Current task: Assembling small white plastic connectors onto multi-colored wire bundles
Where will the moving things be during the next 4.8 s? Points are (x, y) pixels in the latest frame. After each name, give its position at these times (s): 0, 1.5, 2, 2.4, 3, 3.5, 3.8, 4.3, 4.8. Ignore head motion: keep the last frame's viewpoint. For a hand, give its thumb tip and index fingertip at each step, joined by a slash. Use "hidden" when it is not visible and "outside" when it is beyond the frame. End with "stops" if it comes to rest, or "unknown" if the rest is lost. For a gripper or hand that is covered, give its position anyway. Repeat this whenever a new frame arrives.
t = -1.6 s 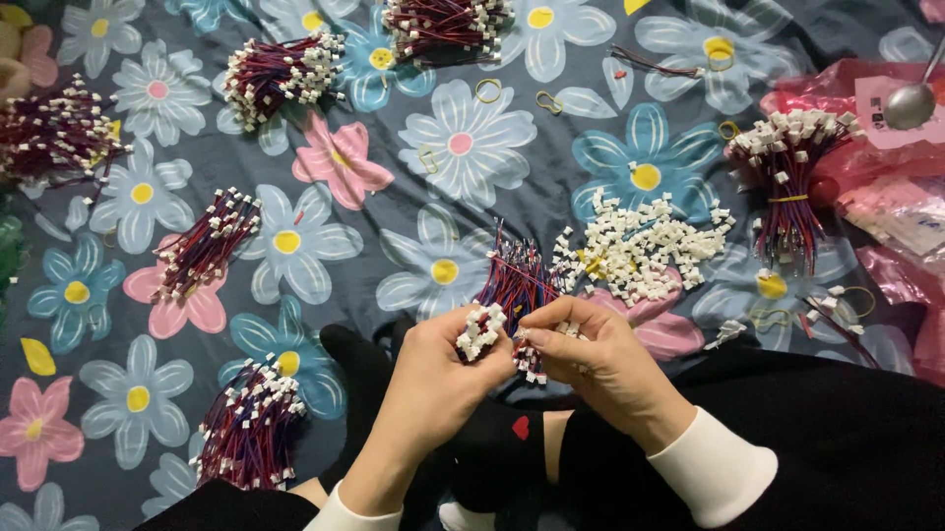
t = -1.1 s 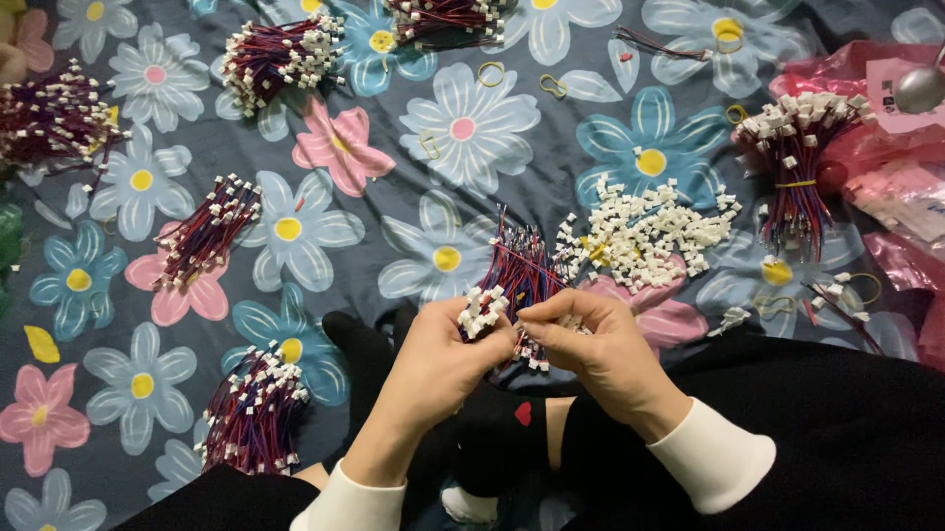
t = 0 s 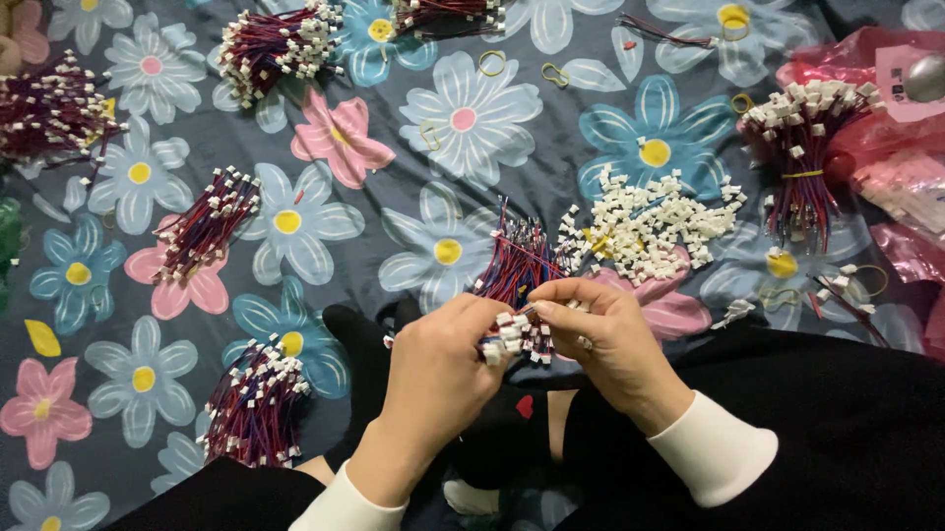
red and blue wire bundle with white connectors: (499, 339) (480, 317) (437, 275) (481, 236) (507, 322) (483, 299) (473, 290) (467, 286) (499, 318)
handful of small white plastic connectors: (579, 310) (571, 318) hidden hidden hidden hidden hidden (576, 317) (598, 328)
left hand: (509, 341)/(511, 323) (515, 340)/(508, 339) (478, 257)/(492, 272) (485, 242)/(494, 230) (532, 312)/(537, 289) (527, 299)/(524, 301) (520, 281)/(514, 287) (509, 276)/(511, 287) (530, 321)/(531, 313)
right hand: (537, 309)/(532, 299) (530, 325)/(523, 315) (571, 268)/(566, 262) (564, 267)/(551, 267) (537, 294)/(527, 306) (529, 329)/(519, 345) (526, 334)/(513, 347) (556, 302)/(523, 291) (552, 287)/(535, 290)

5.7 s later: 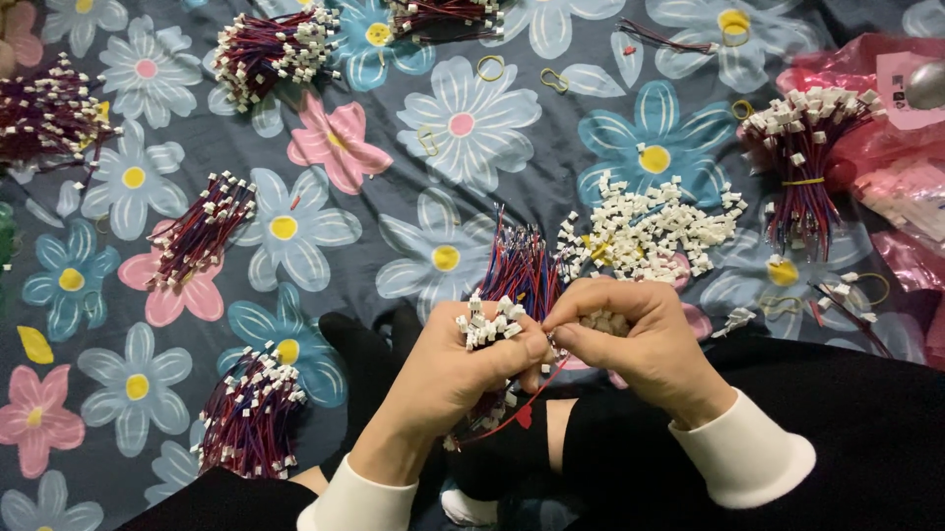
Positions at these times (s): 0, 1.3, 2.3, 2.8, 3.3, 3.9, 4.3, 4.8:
red and blue wire bundle with white connectors: (489, 330) (507, 372) (491, 334) (492, 331) (493, 332) (487, 331) stops
handful of small white plastic connectors: (602, 322) (615, 324) (611, 329) (608, 321) (609, 319) (612, 323) (613, 328) (610, 352)
left hand: (547, 344)/(540, 360) (524, 352)/(533, 334) (544, 342)/(530, 372) (542, 324)/(528, 362) (546, 326)/(531, 362) (543, 325)/(530, 368) (545, 333)/(532, 372) (532, 324)/(518, 360)
right hand: (556, 334)/(551, 327) (564, 329)/(556, 326) (559, 338)/(559, 337) (555, 325)/(556, 330) (559, 325)/(550, 321) (561, 328)/(554, 327) (561, 334)/(557, 331) (561, 313)/(533, 310)

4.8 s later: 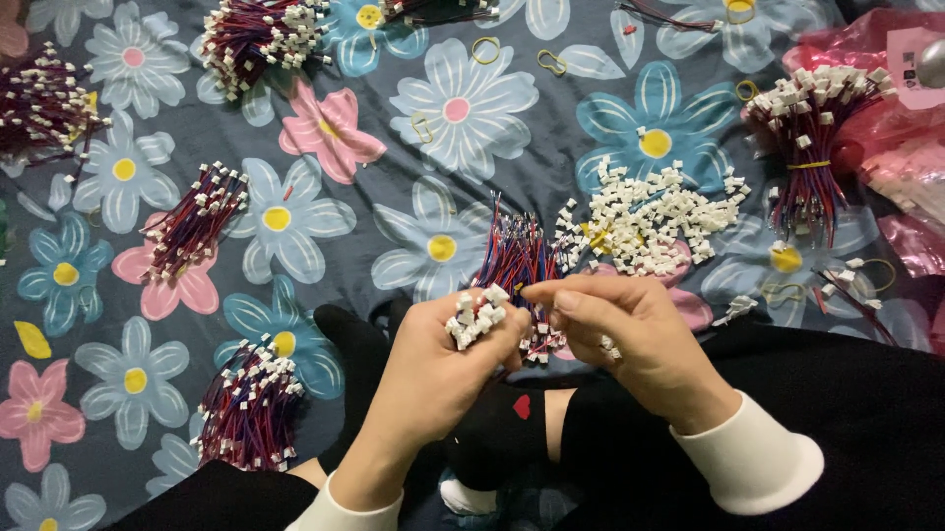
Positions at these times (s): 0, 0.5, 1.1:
handful of small white plastic connectors: (608, 344) (605, 338) (590, 313)
right hand: (558, 305)/(530, 301) (557, 315)/(544, 302) (555, 323)/(545, 303)

